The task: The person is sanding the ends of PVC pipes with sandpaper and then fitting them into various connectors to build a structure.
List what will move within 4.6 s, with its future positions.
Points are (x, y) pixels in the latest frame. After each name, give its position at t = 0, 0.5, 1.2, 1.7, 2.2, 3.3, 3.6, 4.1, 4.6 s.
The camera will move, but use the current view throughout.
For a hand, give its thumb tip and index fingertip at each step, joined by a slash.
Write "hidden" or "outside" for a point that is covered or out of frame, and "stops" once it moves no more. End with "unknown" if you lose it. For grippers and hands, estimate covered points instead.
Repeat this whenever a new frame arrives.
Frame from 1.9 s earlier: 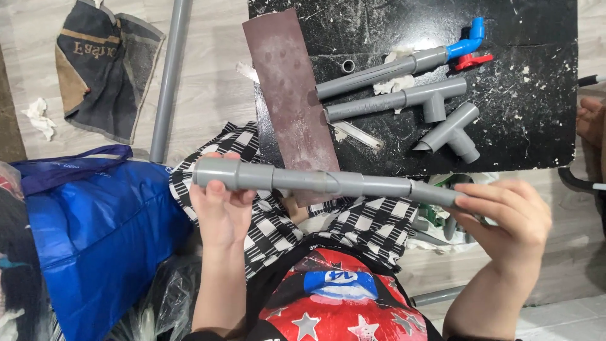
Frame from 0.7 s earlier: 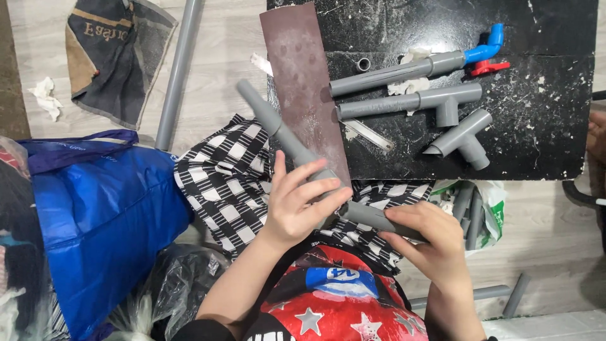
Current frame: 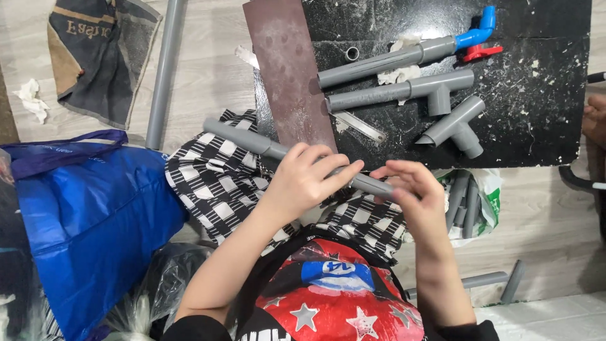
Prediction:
long grey PVC pipe with couplings: (276, 152) (268, 167) (313, 155) (243, 160) (238, 159) (243, 79) (265, 38) (300, 48) (310, 60)
short grey PVC pipe: (379, 188) (387, 169) (410, 174) (377, 184) (362, 204) (381, 178) (375, 185) (399, 179) (326, 144)
left hand: (353, 173)/(361, 163) (344, 174)/(345, 153) (327, 165)/(321, 133) (175, 108)/(201, 100) (158, 126)/(181, 120) (164, 74)/(163, 71) (197, 40)/(196, 45) (262, 68)/(239, 56) (296, 120)/(299, 112)
right hand: (394, 190)/(389, 165) (400, 173)/(396, 157) (444, 166)/(429, 155) (394, 205)/(398, 186) (372, 215)/(386, 204) (401, 189)/(388, 181) (379, 209)/(369, 188) (405, 184)/(380, 175) (331, 149)/(329, 135)

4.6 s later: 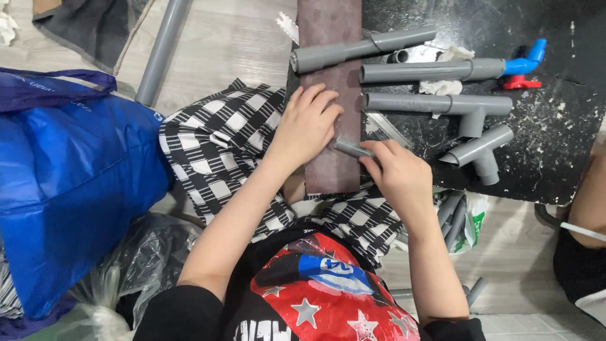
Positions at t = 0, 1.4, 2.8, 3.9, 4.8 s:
short grey PVC pipe: (360, 152) (351, 163) (336, 193) (346, 217) (348, 214)
left hand: (332, 118)/(336, 111) (343, 175)/(338, 103) (339, 172)/(344, 193) (352, 203)/(353, 215) (356, 202)/(356, 214)
right hand: (364, 158)/(366, 143) (355, 173)/(364, 159) (403, 223)/(401, 224) (429, 228)/(425, 221) (483, 243)/(478, 240)

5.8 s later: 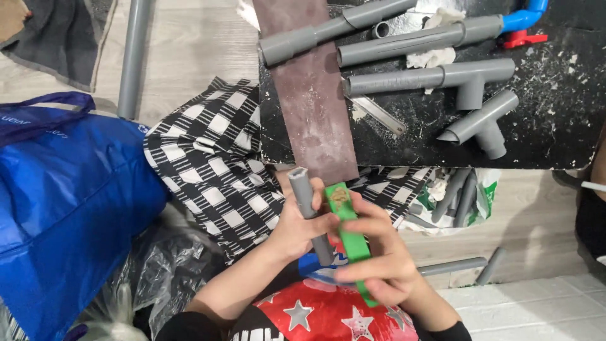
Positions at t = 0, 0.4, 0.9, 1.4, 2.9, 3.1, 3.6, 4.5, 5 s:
short grey PVC pipe: (312, 216) (297, 205) (285, 201) (281, 203) (260, 185) (262, 184) (284, 186) stops
light green blade case: (348, 225) (342, 211) (337, 208) (337, 211) (303, 176) (303, 173) (318, 154) (326, 163) (329, 168)
light green case cap: (367, 289) (360, 242) (377, 233) (371, 226) (433, 223) (388, 158) (373, 117) stops
rusty spare knife blade: hidden hidden hidden hidden (364, 205) (363, 198) (351, 148) (393, 153) (397, 156)
left hand: (336, 224)/(314, 207) (334, 215)/(306, 205) (335, 216)/(293, 200) (336, 214)/(295, 204) (266, 159)/(249, 170) (267, 157)/(252, 168) (283, 157)/(280, 168) (294, 160)/(281, 169) (296, 164)/(284, 171)
right hand: (361, 282)/(337, 279) (352, 244)/(348, 220) (358, 235)/(362, 216) (352, 222)/(354, 214) (421, 226)/(428, 217) (384, 158)/(389, 151) (348, 161)/(353, 137) (432, 150)/(428, 153) (429, 151)/(425, 153)

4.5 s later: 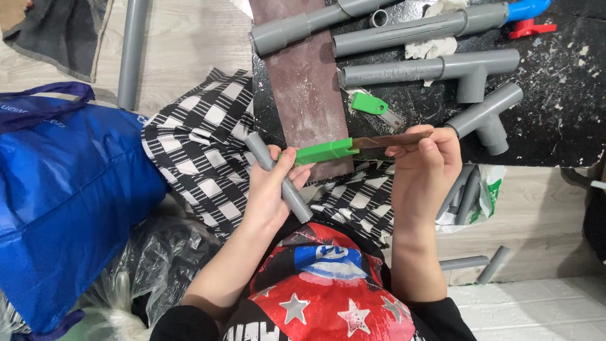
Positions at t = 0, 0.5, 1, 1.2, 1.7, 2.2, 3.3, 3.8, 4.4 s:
short grey PVC pipe: (278, 177) (281, 178) (284, 177) (284, 177) (283, 176) (281, 177) (274, 172) stops
light green blade case: (322, 152) (325, 157) (328, 163) (328, 165) (327, 159) (317, 160) (320, 156) stops
light green case cap: (369, 103) (369, 103) (369, 103) (369, 103) (369, 103) (369, 103) (372, 150) (395, 143) (375, 150)
rusty spare knife blade: (390, 141) (395, 144) (394, 153) (390, 159) (374, 154) (347, 155) (351, 154) (354, 151) hidden
right hand: (430, 138)/(426, 141) (427, 138)/(423, 142) (424, 144)/(424, 148) (414, 150)/(416, 155) (387, 154)/(388, 158) (379, 118)/(394, 106) (382, 148)/(388, 133) (404, 144)/(413, 126) (381, 154)/(389, 138)

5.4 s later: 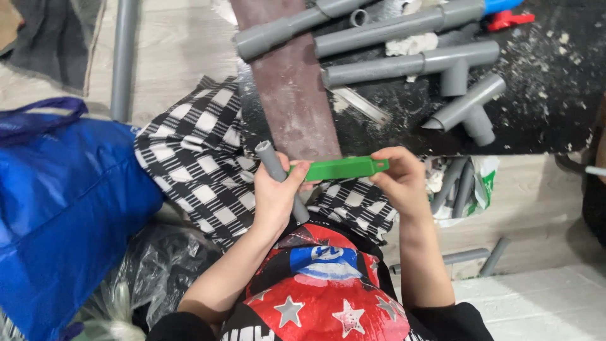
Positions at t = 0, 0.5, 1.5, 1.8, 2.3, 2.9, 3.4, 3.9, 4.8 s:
short grey PVC pipe: (282, 182) (295, 189) (300, 176) (300, 176) (304, 188) (273, 180) (286, 174) (312, 181) (296, 170)
light green blade case: (331, 170) (417, 212) (429, 171) (428, 174) (427, 180) stops
light green case cap: (369, 167) (438, 185) hidden hidden hidden hidden hidden hidden hidden
dark green utility knife: hidden hidden (411, 175) (432, 187) (411, 209) (316, 177) (363, 176) (356, 195) (342, 178)
left hand: (304, 163)/(288, 168) (313, 174)/(302, 175) (300, 155)/(303, 150) (303, 163)/(303, 140) (329, 204)/(315, 186) (312, 182)/(287, 182) (290, 173)/(299, 154) (309, 196)/(326, 184) (304, 177)/(295, 158)
right hand: (369, 176)/(375, 155) (440, 189)/(423, 187) (403, 188)/(421, 175) (424, 191)/(435, 192) (411, 229)/(409, 198) (317, 210)/(313, 175) (374, 198)/(366, 185) (348, 198)/(359, 177) (331, 190)/(349, 172)

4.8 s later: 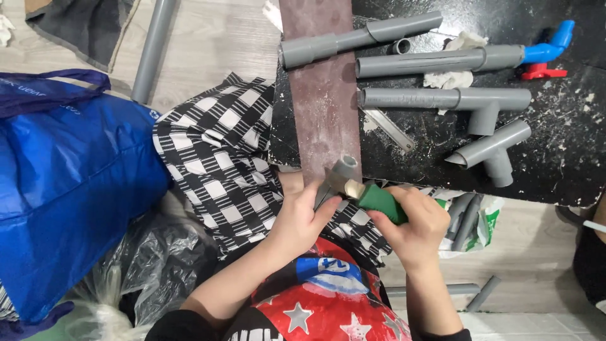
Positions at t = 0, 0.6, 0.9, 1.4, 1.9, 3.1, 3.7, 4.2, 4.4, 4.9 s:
short grey PVC pipe: (331, 183) (327, 184) (325, 201) (321, 185) (329, 197) (329, 192) (329, 187) (326, 194) (325, 189) (330, 188)
dark green utility knife: (375, 198) (373, 196) (431, 164) (363, 202) (386, 200) (374, 211) (376, 204) (417, 179) (370, 206) (399, 194)
left hand: (341, 191)/(329, 170) (333, 199)/(329, 192) (332, 214)/(327, 205) (326, 195)/(324, 195) (337, 211)/(327, 198) (333, 203)/(333, 205) (334, 201)/(332, 196) (330, 211)/(322, 197) (330, 205)/(325, 191) (334, 203)/(323, 186)
right hand: (363, 208)/(382, 193) (362, 208)/(382, 193) (421, 177)/(426, 164) (351, 210)/(362, 193) (373, 213)/(385, 194) (357, 219)/(374, 202) (361, 212)/(379, 198) (404, 187)/(416, 179) (354, 215)/(375, 196) (386, 201)/(403, 191)

